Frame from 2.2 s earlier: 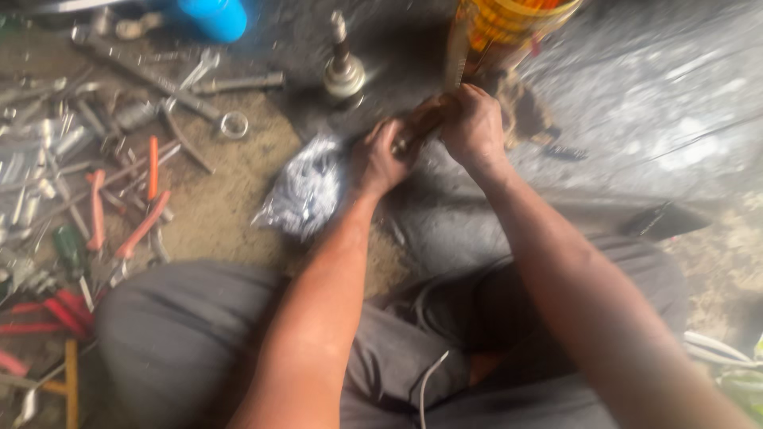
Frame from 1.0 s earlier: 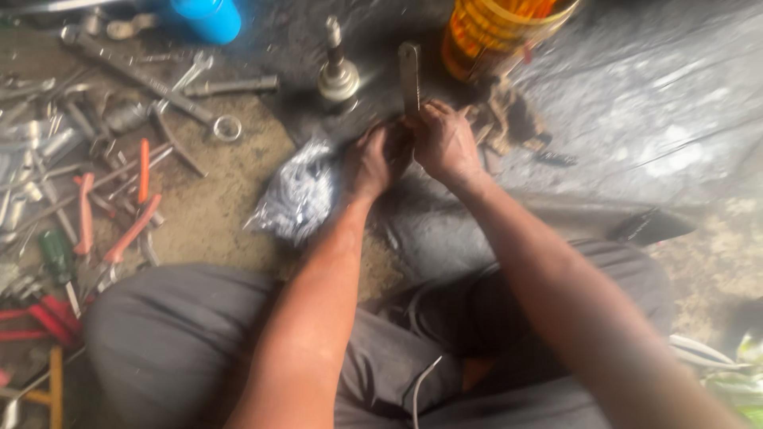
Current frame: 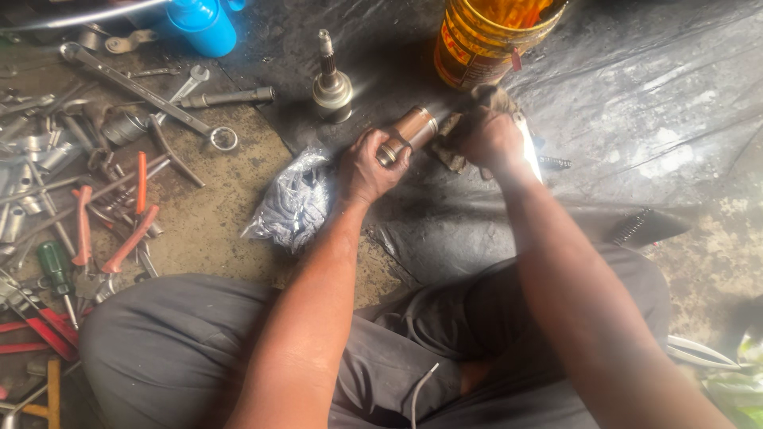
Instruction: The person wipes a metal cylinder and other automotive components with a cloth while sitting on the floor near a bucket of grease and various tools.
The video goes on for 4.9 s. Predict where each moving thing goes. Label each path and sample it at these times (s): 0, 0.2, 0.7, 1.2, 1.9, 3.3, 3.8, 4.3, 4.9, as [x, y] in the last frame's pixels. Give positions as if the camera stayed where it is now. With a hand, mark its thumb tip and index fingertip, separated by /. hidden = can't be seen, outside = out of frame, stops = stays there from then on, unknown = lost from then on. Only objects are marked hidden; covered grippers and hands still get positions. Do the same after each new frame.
brown metal cylinder: [408, 133] [403, 136] [411, 139] [414, 145] [367, 75] [414, 137] [410, 130] stops
flat metal strip: [527, 148] [527, 148] [527, 148] [527, 148] [527, 148] [479, 132] [439, 109] [448, 112] [437, 110]
dirty brown rag: [475, 125] [466, 112] [469, 107] [455, 119] [416, 178] [440, 255] stops
left hand: [407, 150]/[388, 138] [408, 151]/[389, 132] [409, 159]/[391, 144] [411, 167]/[396, 145] [347, 82]/[345, 78] [408, 157]/[389, 134] [395, 165]/[386, 128] [400, 161]/[383, 136] [400, 154]/[392, 130]
right hand: [456, 131]/[470, 125] [466, 113]/[461, 110] [472, 88]/[489, 90] [445, 108]/[454, 101] [400, 148]/[380, 140] [444, 143]/[446, 144] [442, 124]/[432, 121] [444, 126]/[432, 121] [438, 123]/[427, 122]

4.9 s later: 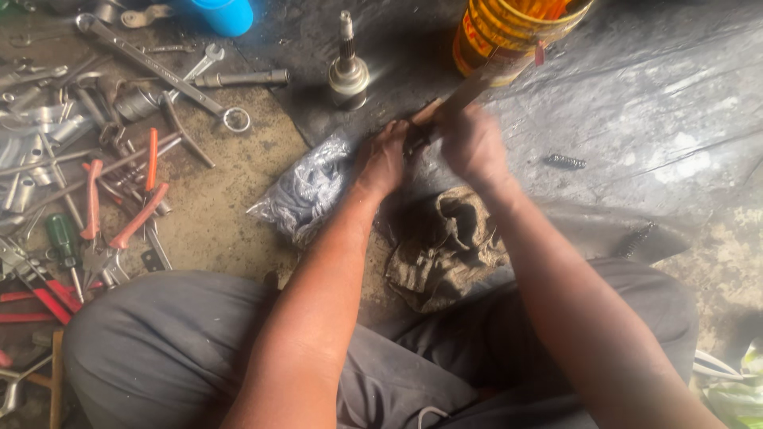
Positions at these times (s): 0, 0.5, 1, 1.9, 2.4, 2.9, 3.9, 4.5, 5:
brown metal cylinder: [422, 123] [424, 126] [434, 139] [438, 117] [422, 124] [424, 122] stops
flat metal strip: [470, 91] [459, 104] [474, 111] [503, 69] [467, 87] [477, 85] [489, 87] [476, 87] [476, 81]
left hand: [411, 146]/[404, 121] [416, 150]/[414, 131] [426, 157]/[429, 139] [433, 144]/[420, 114] [418, 149]/[404, 115] [413, 147]/[405, 113] [409, 149]/[403, 116] [413, 149]/[404, 116] [410, 150]/[411, 114]
right hand: [454, 115]/[443, 114] [456, 128]/[448, 120] [456, 138]/[453, 129] [475, 110]/[471, 96] [455, 114]/[447, 106] [457, 115]/[453, 105] [460, 112]/[455, 106] [458, 116]/[447, 114] [459, 115]/[450, 114]

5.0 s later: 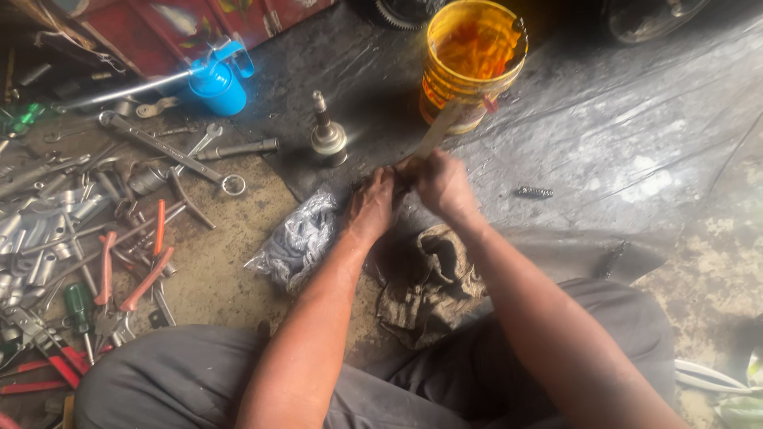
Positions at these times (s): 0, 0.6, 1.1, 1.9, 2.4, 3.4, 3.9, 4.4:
flat metal strip: [435, 133] [443, 135] [445, 140] [446, 140] [442, 147] [451, 142] [454, 137] [444, 136]
right hand: [428, 162]/[421, 161] [426, 160]/[423, 157] [429, 161]/[424, 157] [428, 159]/[428, 156] [420, 164]/[418, 157] [432, 156]/[425, 154] [430, 156]/[428, 152] [432, 157]/[426, 147]

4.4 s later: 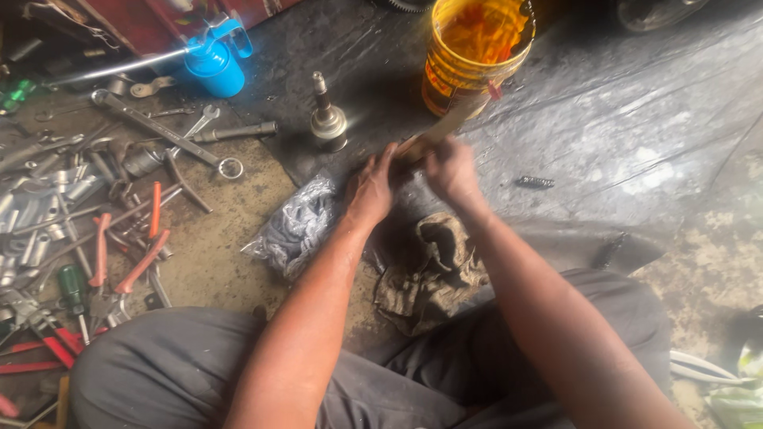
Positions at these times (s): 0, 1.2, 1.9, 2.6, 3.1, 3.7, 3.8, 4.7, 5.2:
flat metal strip: [447, 126] [420, 143] [418, 135] [459, 127] [434, 136] [430, 133] [427, 136] [416, 135] [436, 134]
left hand: [387, 187]/[390, 145] [400, 181]/[391, 147] [408, 179]/[400, 149] [390, 183]/[390, 145] [401, 185]/[383, 153] [382, 181]/[381, 151] [385, 179]/[385, 150] [395, 179]/[387, 149] [383, 184]/[383, 148]
right hand: [434, 147]/[429, 136] [417, 157]/[413, 156] [418, 151]/[416, 135] [437, 138]/[432, 143] [427, 156]/[419, 151] [418, 154]/[412, 147] stops

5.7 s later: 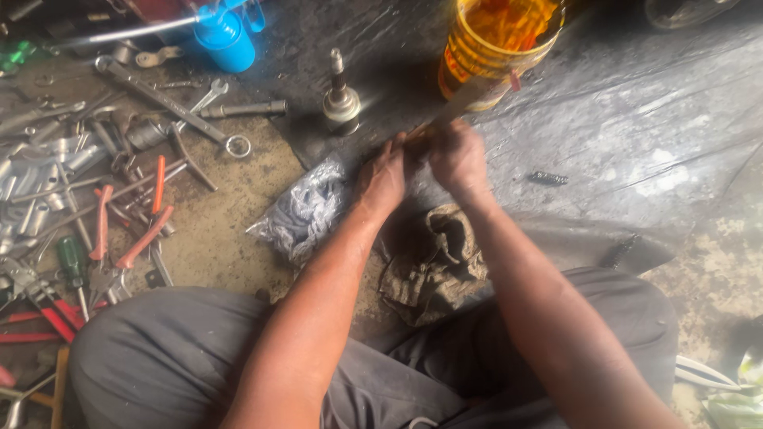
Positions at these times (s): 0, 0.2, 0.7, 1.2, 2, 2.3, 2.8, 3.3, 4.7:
flat metal strip: [455, 108] [451, 110] [467, 102] [482, 111] [460, 124] [453, 138] [460, 139] [463, 141] [461, 124]
left hand: [402, 165]/[398, 130] [405, 162]/[401, 129] [394, 167]/[401, 129] [411, 165]/[394, 136] [417, 173]/[399, 135] stops
right hand: [429, 139]/[423, 139] [429, 137]/[426, 138] [434, 135]/[427, 135] [446, 133]/[441, 132] [439, 140]/[433, 139] [441, 151]/[432, 145] [448, 153]/[436, 146] [452, 158]/[440, 150] [445, 150]/[436, 137]

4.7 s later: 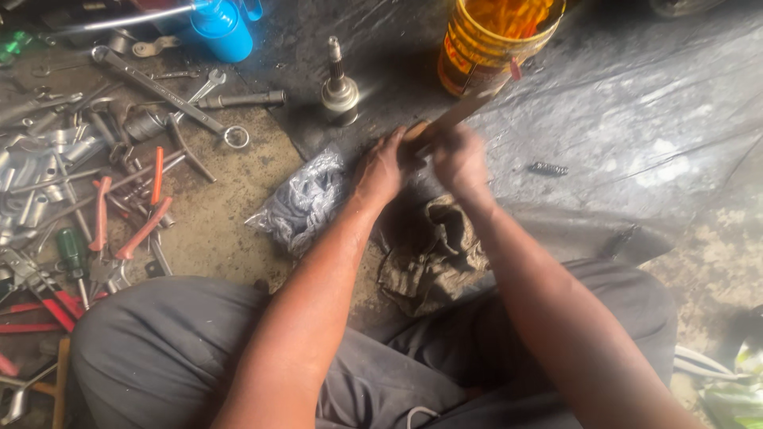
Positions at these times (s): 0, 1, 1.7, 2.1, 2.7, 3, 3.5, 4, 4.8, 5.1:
flat metal strip: [459, 112] [450, 107] [470, 124] [479, 156] stops
dirty brown rag: [433, 256] [433, 256] [433, 256] [447, 255] [424, 175] [433, 132] [469, 212] [433, 149] [475, 149] [371, 116]
left hand: [417, 163]/[400, 127] [409, 161]/[400, 125] [426, 166]/[400, 124] [415, 166]/[404, 128] [401, 159]/[402, 135] [414, 168]/[401, 131] [408, 166]/[404, 141] [456, 128]/[438, 100] [483, 157]/[465, 139] [409, 109]/[393, 105]
right hand: [444, 140]/[434, 127] [437, 135]/[428, 135] [449, 154]/[468, 171] [433, 223]/[429, 209] [414, 122]/[418, 130] [436, 100]/[441, 99] [456, 205]/[459, 200] [440, 187]/[430, 128] [532, 92]/[435, 110] [407, 218]/[405, 154]

